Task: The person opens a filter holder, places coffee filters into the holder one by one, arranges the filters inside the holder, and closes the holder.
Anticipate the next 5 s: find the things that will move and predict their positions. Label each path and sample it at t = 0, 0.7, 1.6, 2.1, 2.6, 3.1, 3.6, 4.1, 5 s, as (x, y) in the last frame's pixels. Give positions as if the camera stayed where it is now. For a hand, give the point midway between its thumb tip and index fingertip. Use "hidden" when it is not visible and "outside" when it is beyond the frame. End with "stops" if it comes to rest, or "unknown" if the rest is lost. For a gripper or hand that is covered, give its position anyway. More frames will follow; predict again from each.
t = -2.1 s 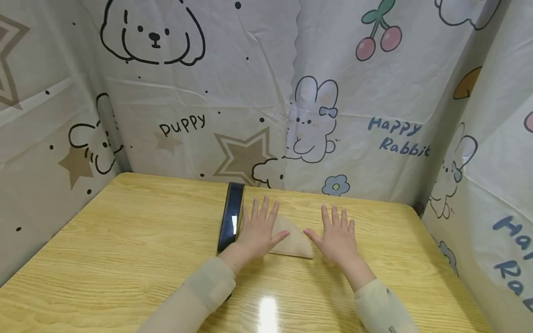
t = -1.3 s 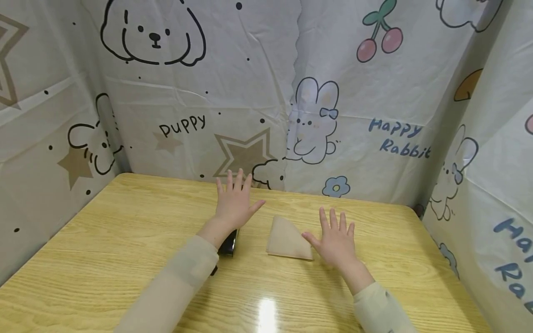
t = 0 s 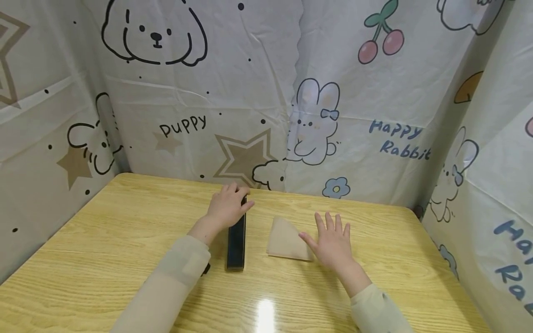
black filter holder with clear hinged lid: (236, 238) (255, 248) (258, 246) (257, 247) (255, 253) (253, 255) (251, 250) (248, 246) (248, 243)
left hand: (248, 197) (254, 215) (256, 230) (247, 237) (247, 239) (248, 236) (240, 239) (235, 237) (227, 232)
right hand: (301, 221) (282, 226) (260, 248) (260, 251) (251, 235) (245, 227) (259, 225) (270, 225) (287, 229)

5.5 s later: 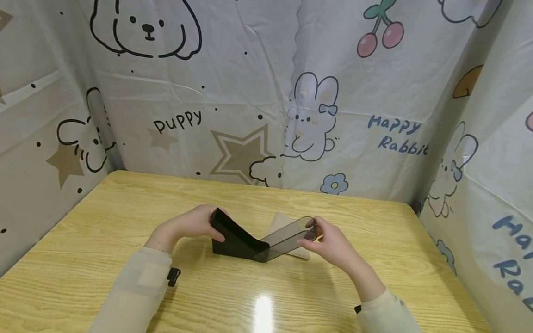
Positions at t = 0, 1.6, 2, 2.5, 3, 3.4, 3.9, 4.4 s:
brown paper coffee filter: (286, 237) (286, 236) (292, 230) (304, 212) (303, 184) (285, 183) (267, 197) (258, 206)
right hand: (294, 234) (293, 234) (302, 227) (312, 205) (314, 182) (300, 184) (281, 196) (272, 204)

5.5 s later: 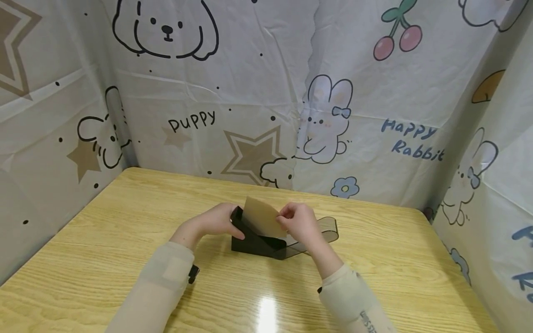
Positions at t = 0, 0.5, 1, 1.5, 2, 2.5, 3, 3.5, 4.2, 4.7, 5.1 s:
right hand: (272, 217) (269, 221) (267, 224) (265, 227) (265, 226) (267, 227) (272, 218) (330, 200) (303, 232) stops

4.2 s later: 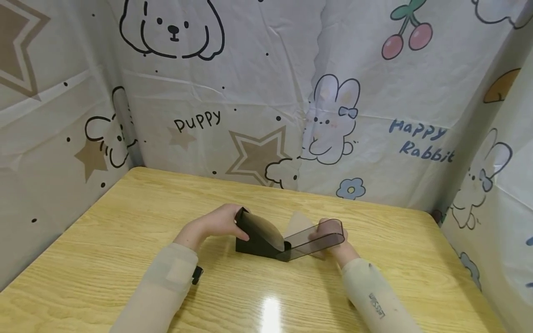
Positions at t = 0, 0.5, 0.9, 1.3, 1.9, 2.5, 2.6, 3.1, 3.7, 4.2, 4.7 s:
brown paper coffee filter: (302, 236) (304, 237) (306, 236) (311, 229) (319, 216) (323, 198) (322, 196) (320, 191) (301, 194) (289, 200) (281, 209)

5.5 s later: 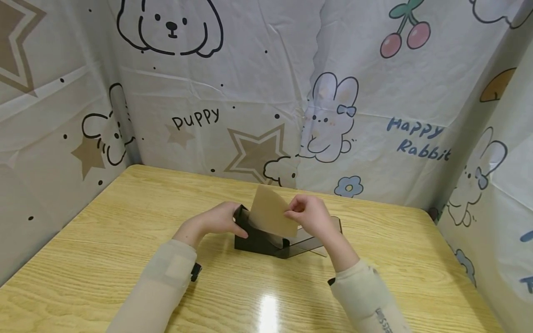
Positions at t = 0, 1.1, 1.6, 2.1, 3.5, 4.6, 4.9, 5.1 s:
brown paper coffee filter: (272, 213) (265, 223) (263, 224) (262, 225) (273, 224) stops
brown paper coffee filter: (308, 241) (308, 241) (308, 241) (308, 241) (308, 241) (306, 232) (307, 229) (308, 226)
right hand: (281, 212) (270, 223) (268, 226) (267, 228) (290, 202) (309, 229) unknown

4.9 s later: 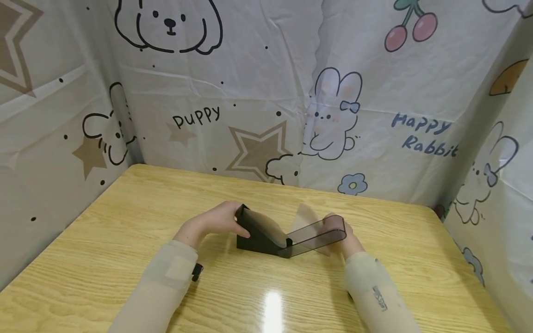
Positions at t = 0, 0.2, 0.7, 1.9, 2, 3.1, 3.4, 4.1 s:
black filter holder with clear hinged lid: (266, 242) (265, 243) (266, 242) (272, 241) (272, 241) (280, 243) stops
brown paper coffee filter: (310, 228) (311, 225) (318, 211) (312, 184) (309, 185) (291, 205) (290, 209) (285, 217)
left hand: (243, 228) (244, 228) (243, 228) (251, 227) (251, 227) (261, 228) stops

